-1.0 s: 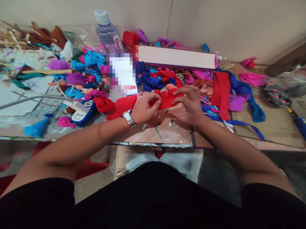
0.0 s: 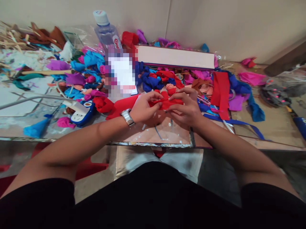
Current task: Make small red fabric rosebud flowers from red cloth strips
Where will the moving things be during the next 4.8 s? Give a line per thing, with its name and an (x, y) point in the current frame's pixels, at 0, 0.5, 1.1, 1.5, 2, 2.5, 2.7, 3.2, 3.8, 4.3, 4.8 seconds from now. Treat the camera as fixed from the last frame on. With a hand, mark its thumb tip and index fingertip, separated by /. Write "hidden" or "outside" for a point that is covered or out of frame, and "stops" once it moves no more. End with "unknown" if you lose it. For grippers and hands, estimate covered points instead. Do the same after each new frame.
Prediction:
long red cloth strip: (165, 104) (164, 99) (166, 109) (168, 113) (168, 112) (168, 112) (167, 108) (166, 107) (167, 110) (166, 110) (165, 104)
left hand: (162, 104)/(163, 101) (157, 99)/(158, 95) (160, 105)/(164, 102) (163, 108)/(162, 110) (161, 108)/(161, 110) (162, 107)/(161, 110) (161, 104)/(161, 106) (162, 103)/(161, 106) (163, 104)/(160, 109) (163, 104)/(160, 109) (157, 96)/(160, 101)
right hand: (167, 112)/(168, 112) (180, 96)/(182, 84) (177, 101)/(177, 95) (176, 101)/(172, 103) (178, 95)/(174, 101) (187, 91)/(174, 100) (188, 101)/(167, 96) (171, 108)/(165, 109) (177, 107)/(167, 112) (177, 109)/(169, 112) (191, 91)/(188, 90)

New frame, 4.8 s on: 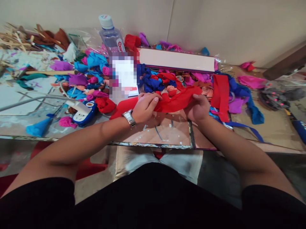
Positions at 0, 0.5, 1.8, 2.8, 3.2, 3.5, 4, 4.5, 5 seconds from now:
long red cloth strip: (166, 105) (166, 102) (166, 117) stops
left hand: (158, 98)/(161, 102) (157, 104)/(158, 103) (163, 111)/(163, 111) (164, 113)/(163, 115) (163, 112)/(162, 114) (163, 111)/(162, 114) (163, 113)/(161, 116) (162, 111)/(162, 116) (165, 110)/(162, 115)
right hand: (192, 93)/(189, 92) (205, 83)/(197, 86) (169, 113)/(167, 113) (168, 114)/(168, 114) (167, 115)/(166, 113) (168, 114)/(166, 113) stops

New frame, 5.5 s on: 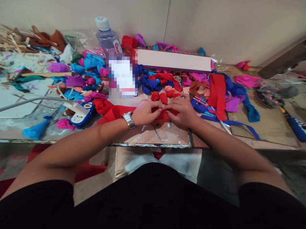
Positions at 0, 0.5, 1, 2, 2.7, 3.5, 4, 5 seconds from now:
left hand: (161, 111)/(162, 114) (161, 111)/(160, 114) (164, 108)/(160, 115) (164, 111)/(163, 112) (162, 112)/(163, 112) (157, 108)/(163, 107) (161, 111)/(161, 114) (161, 111)/(162, 111)

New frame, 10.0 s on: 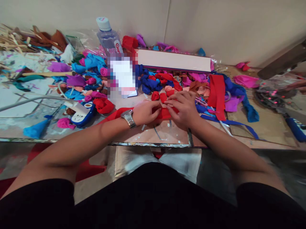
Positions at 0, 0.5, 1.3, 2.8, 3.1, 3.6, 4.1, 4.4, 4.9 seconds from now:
right hand: (168, 107)/(164, 104) (165, 110)/(165, 110) (165, 110)/(163, 111) (164, 109)/(163, 109) (164, 110)/(163, 110) (165, 109)/(164, 110) stops

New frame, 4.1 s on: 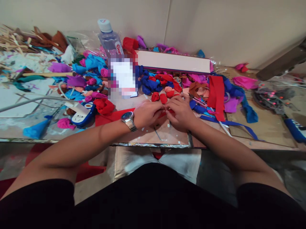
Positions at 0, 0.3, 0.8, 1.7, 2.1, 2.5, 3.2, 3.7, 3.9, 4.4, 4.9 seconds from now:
left hand: (161, 111)/(163, 111) (163, 110)/(162, 112) (161, 111)/(163, 111) (161, 111)/(162, 110) (157, 110)/(160, 108) (153, 107)/(158, 106) (160, 114)/(160, 112) (163, 111)/(162, 112) (162, 111)/(163, 113) (161, 112)/(164, 112) (162, 106)/(159, 110)
right hand: (166, 111)/(165, 111) (165, 110)/(165, 110) (165, 110)/(165, 111) (167, 110)/(167, 110) (169, 108)/(168, 108) (171, 106)/(170, 106) (168, 108)/(166, 108) (167, 110)/(166, 110) (167, 111)/(167, 112) (166, 111)/(166, 111) (168, 112)/(168, 107)

